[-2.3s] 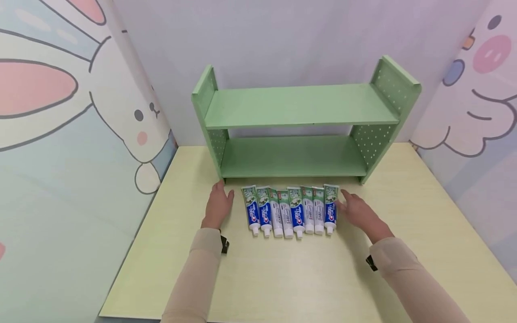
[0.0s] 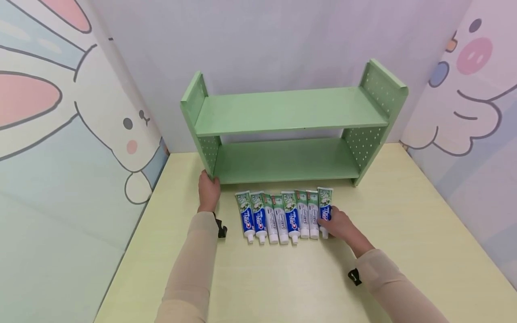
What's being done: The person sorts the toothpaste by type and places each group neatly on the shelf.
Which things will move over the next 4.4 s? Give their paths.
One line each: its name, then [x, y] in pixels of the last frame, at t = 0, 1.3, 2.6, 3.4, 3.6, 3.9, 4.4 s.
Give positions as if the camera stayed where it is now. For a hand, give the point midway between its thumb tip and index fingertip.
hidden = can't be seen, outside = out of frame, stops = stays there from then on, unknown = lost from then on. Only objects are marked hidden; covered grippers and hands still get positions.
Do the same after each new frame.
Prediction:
blue and green Crest toothpaste tube: [325, 212] [328, 212] [333, 202] [337, 184] [337, 179] [336, 174] [336, 167]
right hand: [328, 218] [332, 217] [339, 208] [341, 188] [341, 183] [342, 177] [342, 169]

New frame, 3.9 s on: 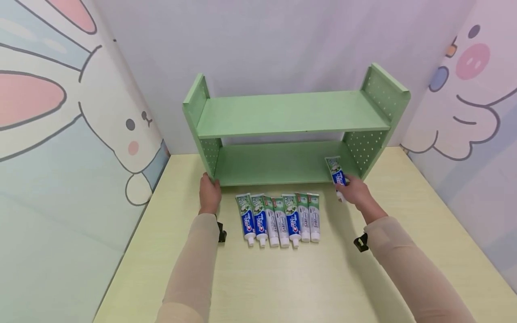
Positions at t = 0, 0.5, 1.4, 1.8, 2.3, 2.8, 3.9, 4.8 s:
blue and green Crest toothpaste tube: [338, 177] [338, 170] [335, 164] stops
right hand: [343, 180] [343, 172] [342, 166] [342, 165] [342, 164] [341, 167] [334, 195] [325, 208]

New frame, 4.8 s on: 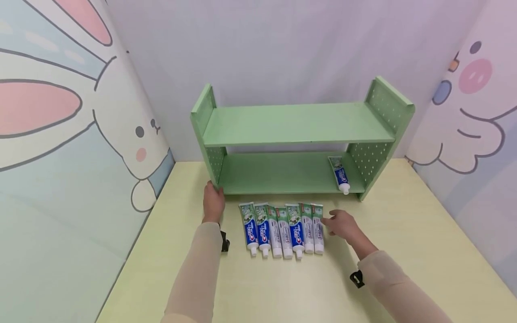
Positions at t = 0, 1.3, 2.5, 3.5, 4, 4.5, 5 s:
white and green toothpaste tube: [318, 229] [318, 229] [318, 228] [320, 229] [323, 224] [325, 217] [329, 208]
right hand: [329, 219] [323, 233] [322, 235] [325, 235] [327, 231] [329, 223] [334, 215]

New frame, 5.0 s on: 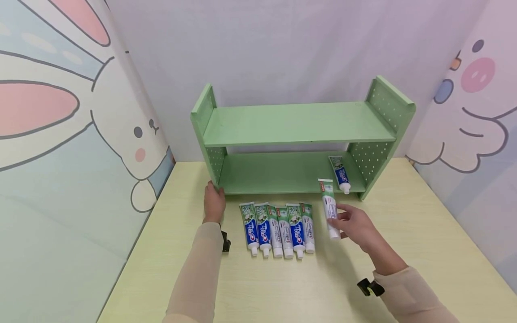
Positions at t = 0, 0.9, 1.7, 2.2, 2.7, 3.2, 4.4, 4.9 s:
white and green toothpaste tube: [330, 208] [346, 186] [361, 154] [363, 136] [362, 125] [361, 121] [356, 125] [354, 125]
right hand: [334, 216] [351, 195] [365, 159] [367, 139] [367, 127] [366, 123] stops

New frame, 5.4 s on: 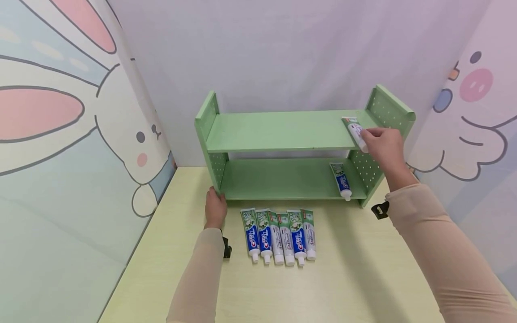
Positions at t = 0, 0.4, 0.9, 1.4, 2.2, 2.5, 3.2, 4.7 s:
right hand: [367, 129] [367, 129] [372, 127] [375, 129] [378, 139] [376, 147] [364, 165] [332, 206]

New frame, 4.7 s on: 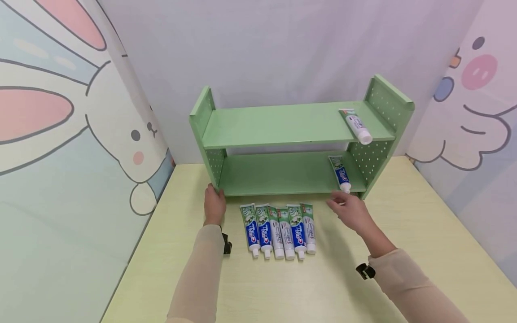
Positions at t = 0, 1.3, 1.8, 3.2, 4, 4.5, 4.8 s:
right hand: [331, 200] [318, 226] [317, 233] [314, 241] [316, 241] stops

